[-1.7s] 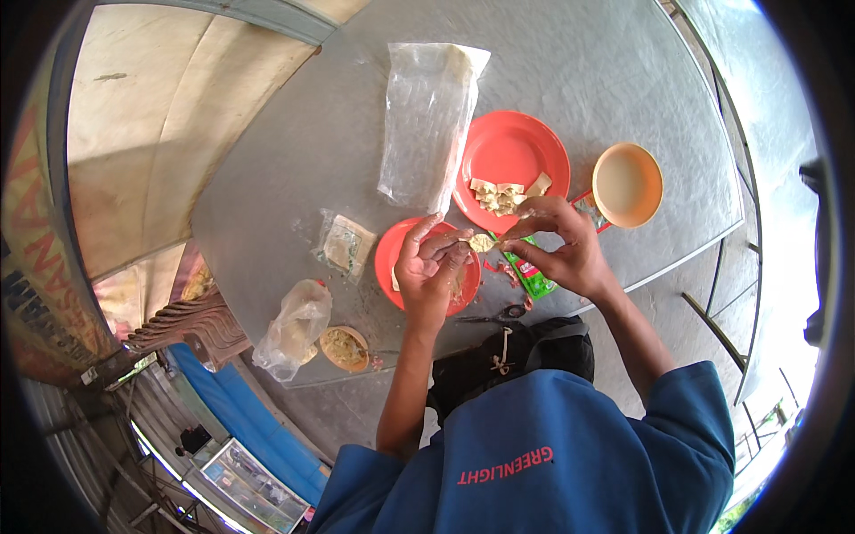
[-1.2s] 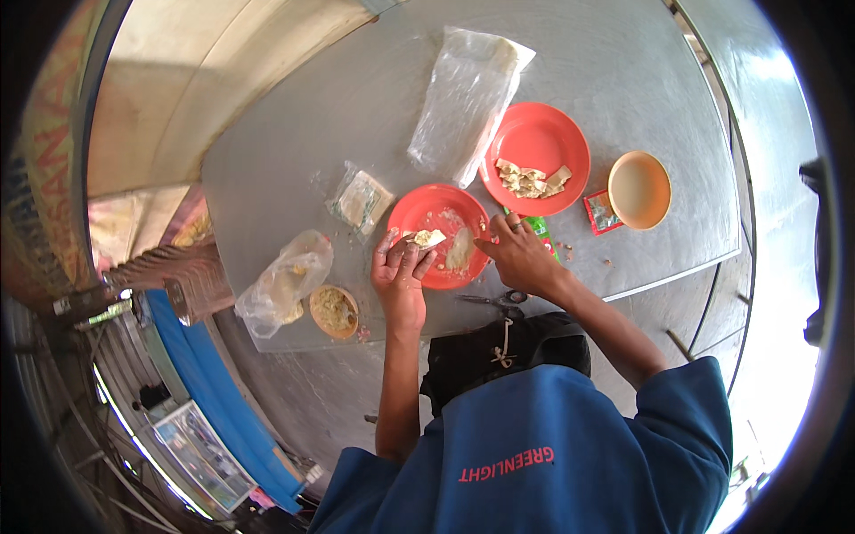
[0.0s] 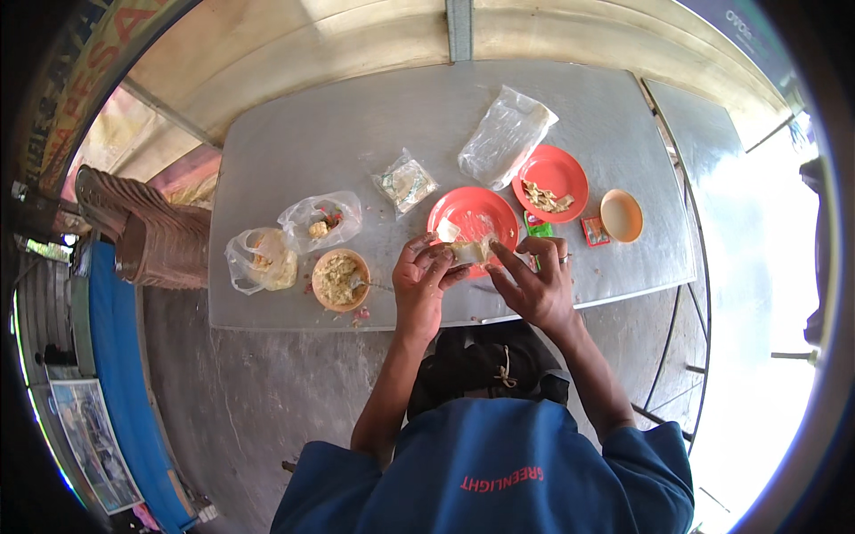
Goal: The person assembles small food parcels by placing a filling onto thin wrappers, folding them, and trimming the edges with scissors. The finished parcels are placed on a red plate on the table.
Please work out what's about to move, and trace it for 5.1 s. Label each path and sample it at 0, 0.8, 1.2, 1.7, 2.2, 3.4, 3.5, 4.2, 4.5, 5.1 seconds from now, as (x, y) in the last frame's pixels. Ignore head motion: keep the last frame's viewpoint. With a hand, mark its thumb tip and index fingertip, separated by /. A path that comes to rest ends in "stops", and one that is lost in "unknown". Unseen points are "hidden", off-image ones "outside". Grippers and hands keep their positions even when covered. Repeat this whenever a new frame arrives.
filled wonton wrapper parcel: (469, 251) (467, 286) (478, 267) (539, 200) (565, 229) (567, 223) (567, 221) (563, 207) stops
left hand: (444, 252)/(435, 233) (446, 287)/(433, 262) (458, 272)/(446, 247) (525, 212)/(523, 196) (556, 237)/(545, 221) (559, 232)/(548, 220) (561, 227)/(550, 215) (558, 217)/(556, 211) (560, 213)/(556, 206) (543, 236)/(540, 234)
right hand: (497, 269)/(497, 246) (486, 298)/(492, 284) (499, 272)/(501, 263) (551, 224)/(554, 216) (573, 224)/(573, 220) (571, 223)/(565, 223) (574, 217)/(567, 215) (575, 208)/(571, 211) (575, 205)/(572, 203) (573, 212)/(572, 207)

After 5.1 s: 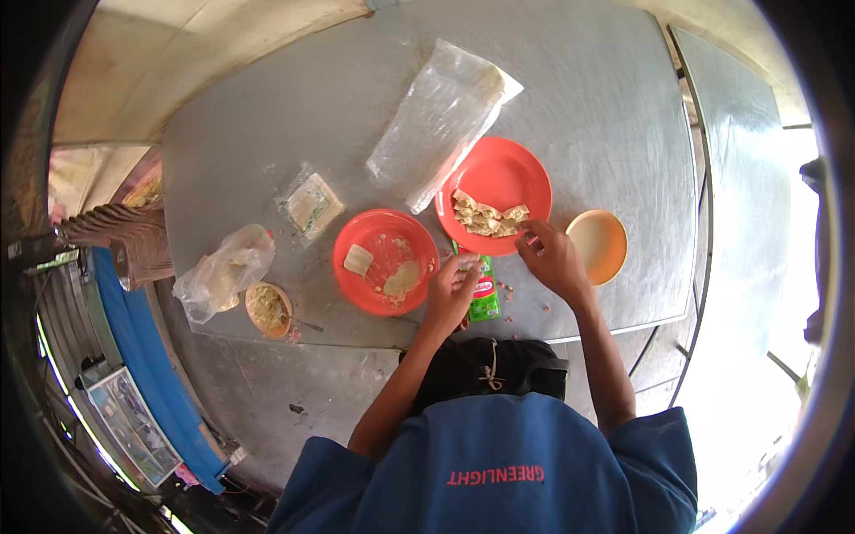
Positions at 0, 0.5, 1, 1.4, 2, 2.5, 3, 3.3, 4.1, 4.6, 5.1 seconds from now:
pale square wonton wrapper: (358, 259) (358, 259) (367, 250) (380, 250) (314, 309) (290, 368) (267, 353) (254, 314) (259, 297) (253, 293) (250, 302)
metal spoon: (295, 320) (295, 320) (295, 320) (295, 320) (295, 320) (295, 320) (303, 302) (295, 296) (288, 294) (291, 296) (287, 303)
left hand: (477, 268)/(477, 259) (370, 327)/(377, 319) (305, 342)/(314, 327) (271, 341)/(280, 323) (280, 329)/(292, 310) (287, 365)/(298, 355) (261, 352)/(273, 341) (253, 311)/(263, 302) (262, 295)/(269, 287) (258, 294)/(265, 286) (256, 304)/(260, 296)
right hand: (522, 241)/(524, 230) (440, 299)/(437, 279) (371, 253)/(380, 226) (378, 254)/(391, 239) (340, 296)/(347, 288) (308, 337)/(308, 325) (313, 303)/(314, 287) (308, 294)/(313, 290) (300, 296)/(303, 291) (304, 301)/(306, 294) (300, 307)/(301, 301)

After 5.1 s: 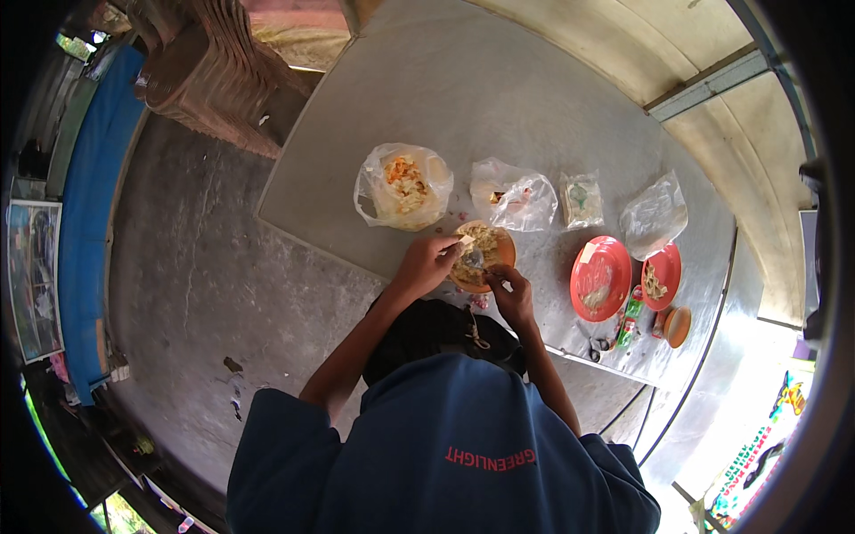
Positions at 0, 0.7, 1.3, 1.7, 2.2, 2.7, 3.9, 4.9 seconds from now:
pale square wonton wrapper: (464, 242) (489, 251) (493, 249) (488, 252) (473, 245) (475, 257) (500, 293) (586, 306)
metal spoon: (481, 266) (512, 272) (511, 272) (506, 276) (499, 275) hidden (483, 262) (483, 262)
left hand: (460, 248)/(457, 240) (488, 243)/(497, 247) (490, 256)/(496, 247) (480, 258)/(486, 251) (459, 246)/(466, 242) (458, 256)/(468, 251) (483, 295)/(497, 281) (576, 308)/(579, 293)
right hand: (488, 277)/(491, 271) (521, 290)/(521, 282) (520, 287)/(520, 282) (515, 295)/(515, 287) (512, 291)/(511, 280) (477, 286)/(484, 256) (503, 308)/(510, 299) (583, 314)/(590, 312)

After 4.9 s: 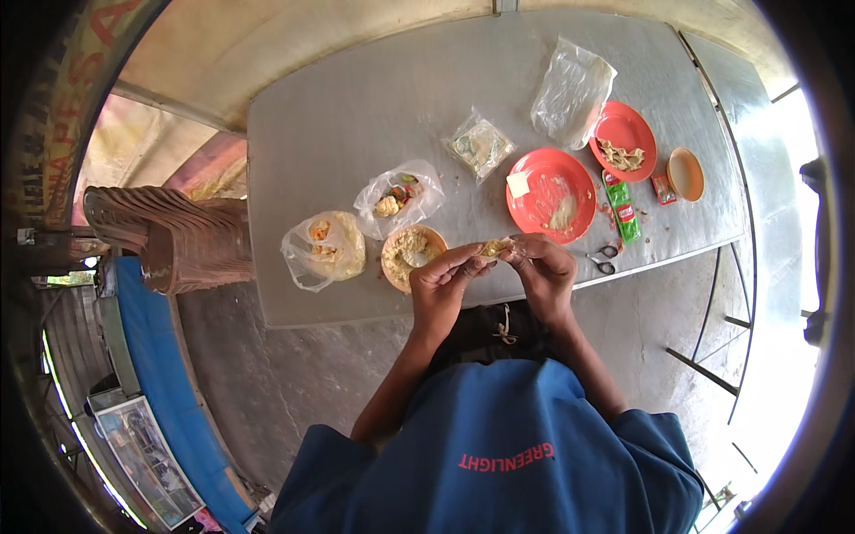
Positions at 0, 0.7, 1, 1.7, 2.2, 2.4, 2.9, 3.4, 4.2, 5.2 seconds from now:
pale square wonton wrapper: (496, 248) (544, 240) (548, 227) (556, 218) (547, 230) (538, 232) (523, 242) (494, 227) (539, 234) (572, 223)
left hand: (477, 260)/(479, 242) (528, 245)/(529, 233) (529, 234)/(531, 222) (541, 232)/(539, 206) (527, 238)/(524, 227) (524, 243)/(523, 233) (505, 245)/(504, 234) (479, 228)/(487, 218) (525, 231)/(539, 227) (559, 218)/(570, 218)
right hand: (503, 257)/(507, 251) (555, 250)/(560, 240) (562, 236)/(566, 222) (572, 223)/(573, 210) (563, 239)/(565, 227) (557, 240)/(559, 230) (540, 252)/(543, 241) (516, 260)/(517, 236) (563, 246)/(555, 230) (601, 225)/(584, 210)

